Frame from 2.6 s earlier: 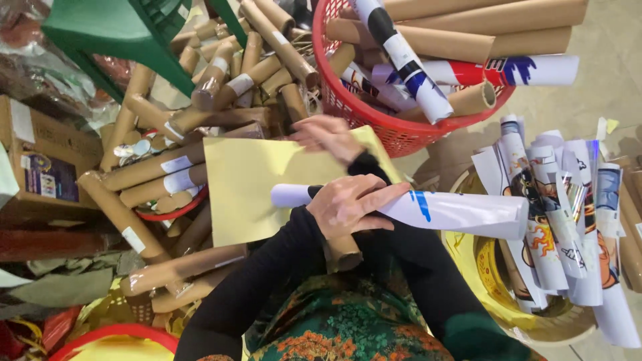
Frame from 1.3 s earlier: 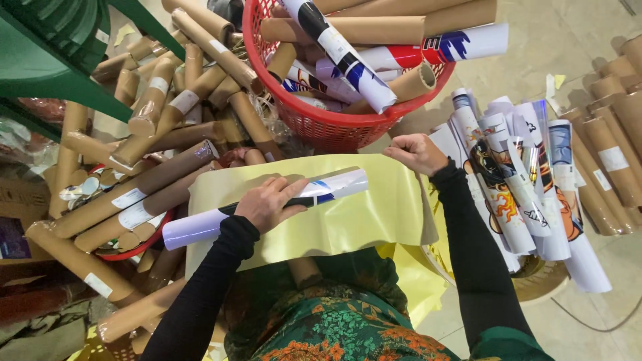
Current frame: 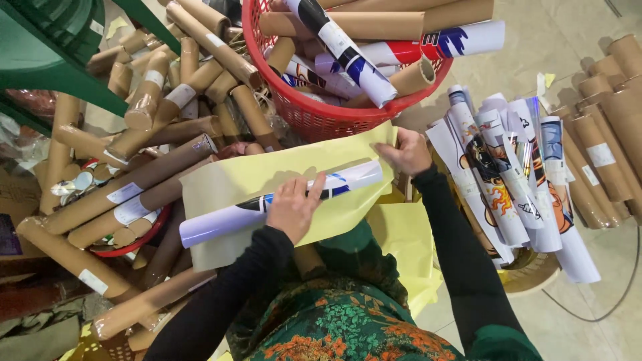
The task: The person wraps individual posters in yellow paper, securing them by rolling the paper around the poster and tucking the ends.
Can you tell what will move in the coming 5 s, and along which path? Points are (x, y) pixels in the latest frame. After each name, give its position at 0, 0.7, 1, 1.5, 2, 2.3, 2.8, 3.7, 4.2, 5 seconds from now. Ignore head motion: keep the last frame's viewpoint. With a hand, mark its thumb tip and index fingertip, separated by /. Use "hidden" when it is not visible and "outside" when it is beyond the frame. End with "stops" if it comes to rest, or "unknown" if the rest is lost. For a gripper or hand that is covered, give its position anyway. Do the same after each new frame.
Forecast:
rolled white poster with black and light blue print: (283, 204) (287, 214) (295, 214) (295, 212) (290, 195) hidden hidden hidden hidden hidden
yellow wrapping paper sheet: (286, 186) (295, 181) (298, 185) (289, 192) (288, 178) (293, 192) (285, 190) (289, 196) (291, 176) (237, 107)
left hand: (320, 202)/(323, 173) (319, 209)/(324, 178) (300, 218)/(286, 184) (196, 223)/(194, 216) (263, 235)/(248, 195) (243, 226)/(239, 215) (229, 214)/(218, 193) (292, 214)/(282, 187) (290, 178)/(287, 164) (246, 98)/(250, 79)
right hand: (380, 146)/(379, 135) (355, 194)/(357, 169) (336, 213)/(334, 209) (339, 215)/(337, 211) (329, 202)/(325, 190) (328, 195)/(326, 178) (325, 190)/(324, 174) (321, 205)/(312, 173) (313, 185)/(305, 156) (316, 138)/(308, 93)

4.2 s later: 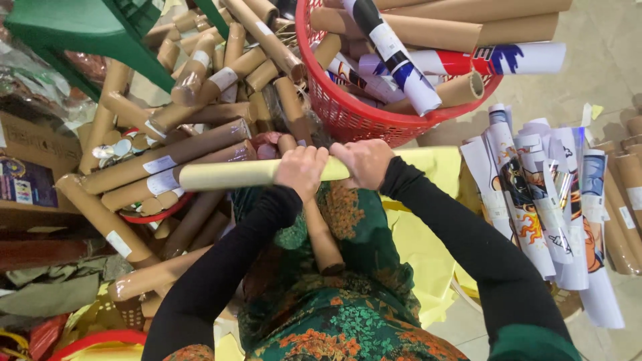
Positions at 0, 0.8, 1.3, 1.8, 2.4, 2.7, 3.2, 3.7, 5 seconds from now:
yellow wrapping paper sheet: (321, 168) (285, 93) (267, 83) (239, 80) (233, 93) (235, 138) (185, 129) (144, 109) (305, 181)
left hand: (319, 171)/(318, 156) (296, 84)/(301, 67) (231, 35)/(256, 52) (222, 52)/(237, 60) (229, 69)/(247, 78) (263, 151)/(275, 153) (232, 147)/(227, 134) (156, 89)/(151, 74) (322, 191)/(298, 146)
right hand: (341, 181)/(338, 151) (357, 134)/(357, 87) (339, 141)/(319, 99) (329, 124)/(336, 96) (322, 158)/(327, 151) (329, 250)/(328, 239) (339, 246)/(328, 233) (317, 163)/(314, 157) (317, 168)/(311, 127)

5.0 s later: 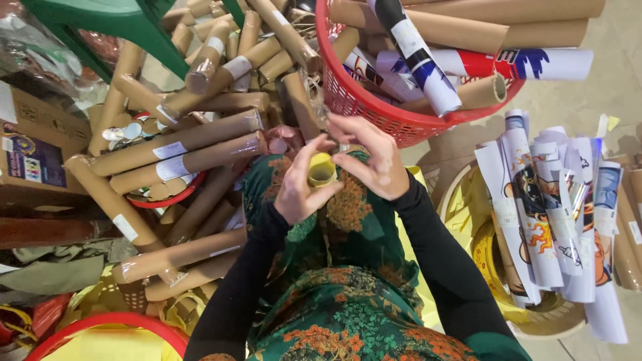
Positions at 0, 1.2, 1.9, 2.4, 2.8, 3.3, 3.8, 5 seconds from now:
brown cardboard tube with label: (323, 195) (325, 199) (275, 71) (286, 101) stops
rolled white poster with black, blue print and lettering: (413, 48) (413, 48) (413, 48) (390, 36) (382, 42) (346, 22) (353, 69) (409, 100)
long brown cardboard tube: (473, 94) (473, 94) (473, 94) (473, 94) (473, 94) (466, 40) (384, 55) (351, 151)
white shipping label: (407, 39) (407, 39) (407, 39) (391, 52) (377, 51) (344, 43) (352, 86) (406, 127)
left hand: (337, 182)/(315, 135) (322, 195)/(320, 174) (324, 88)/(302, 64) (387, 82)/(368, 83) (374, 83)/(383, 85) (338, 84)/(358, 80) (346, 121)/(353, 105) (382, 178)/(370, 128)
right hand: (335, 158)/(333, 115) (327, 192)/(327, 181) (398, 117)/(410, 92) (410, 89)/(414, 65) (465, 73)/(476, 57) (529, 81)/(528, 59) (403, 165)/(400, 145) (437, 85)/(410, 82)

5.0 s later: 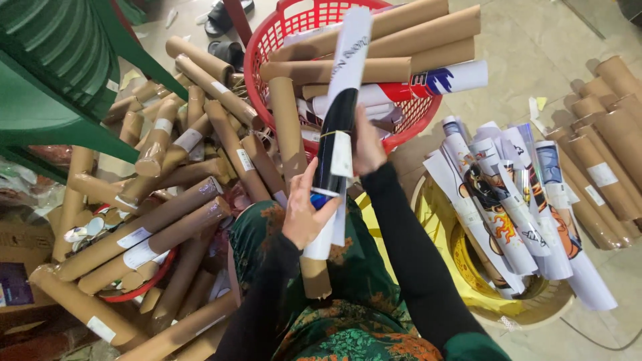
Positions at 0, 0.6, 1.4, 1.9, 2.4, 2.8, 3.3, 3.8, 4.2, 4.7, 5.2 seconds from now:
rolled white poster with black, blue print and lettering: (339, 130) (343, 107) (306, 117) (332, 120) (332, 120) (332, 120) (332, 120) (332, 120) (334, 124) (362, 96) (327, 138)
long brown cardboard tube: (297, 186) (297, 186) (297, 186) (297, 186) (297, 186) (297, 186) (288, 186) (296, 189) (293, 188) (300, 152) (331, 148)
white shipping label: (342, 153) (335, 141) (306, 148) (330, 170) (316, 166) (254, 169) (297, 177) (294, 178) (288, 179) (301, 130) (312, 134)
left hand: (336, 203)/(314, 161) (351, 160)/(343, 142) (306, 146)/(305, 137) (330, 174)/(328, 167) (279, 172)/(283, 171) (264, 185)/(267, 177) (326, 212)/(317, 190) (307, 204)/(276, 179) (293, 185)/(294, 181) (310, 152)/(283, 129) (321, 143)/(328, 136)
right hand: (364, 110)/(341, 112) (360, 146)/(354, 141) (342, 168)/(339, 167) (337, 171)/(337, 167) (360, 163)/(362, 162) (339, 179)/(335, 159) (316, 163)/(312, 163) (300, 177)/(305, 157) (322, 148)/(324, 127) (367, 141)/(376, 123) (344, 151)/(348, 144)

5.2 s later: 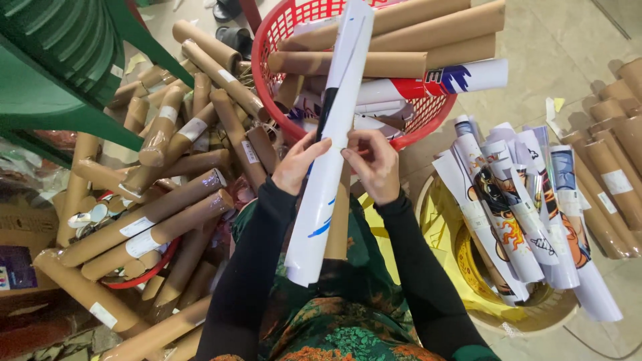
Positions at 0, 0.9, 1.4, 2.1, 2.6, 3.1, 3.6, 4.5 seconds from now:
rolled white poster with black, blue print and lettering: (331, 140) (311, 210) (276, 134) (263, 110) (268, 107) (367, 99) (445, 135) (242, 53)
white shipping label: (315, 130) (340, 136) stops
long yellow wrapping paper sheet: hidden (425, 279) (425, 279) (425, 279) (425, 279) (425, 279) (441, 296) (393, 254)
left hand: (326, 142)/(333, 135) (293, 243)/(324, 222) (248, 99)/(273, 102) (266, 91)/(262, 71) (278, 108)/(274, 73) (395, 141)/(383, 117) (435, 204)/(424, 191) (282, 158)/(301, 145)
right hand: (349, 152)/(353, 145) (502, 67)/(503, 68) (360, 208)/(364, 196) (325, 230)/(320, 193) (337, 222)/(329, 197) (408, 198)/(383, 198) (416, 245)/(421, 238) (366, 179)/(384, 121)

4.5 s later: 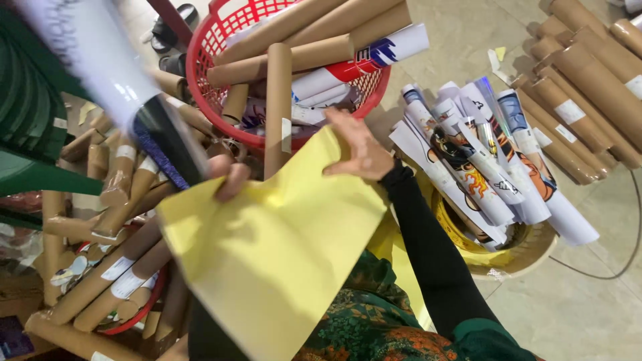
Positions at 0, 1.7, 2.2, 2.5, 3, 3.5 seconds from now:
rolled white poster with black, blue print and lettering: (125, 90) (31, 203) (363, 126) (332, 226) (264, 252) (263, 254)
long yellow wrapping paper sheet: (276, 251) hidden (307, 226) (255, 241) (229, 245) (248, 242)
left hand: (227, 177)/(247, 160) (65, 221)/(64, 176) (304, 233)/(281, 192) (310, 253)/(299, 222) (281, 261)/(266, 226) (271, 267)/(262, 230)

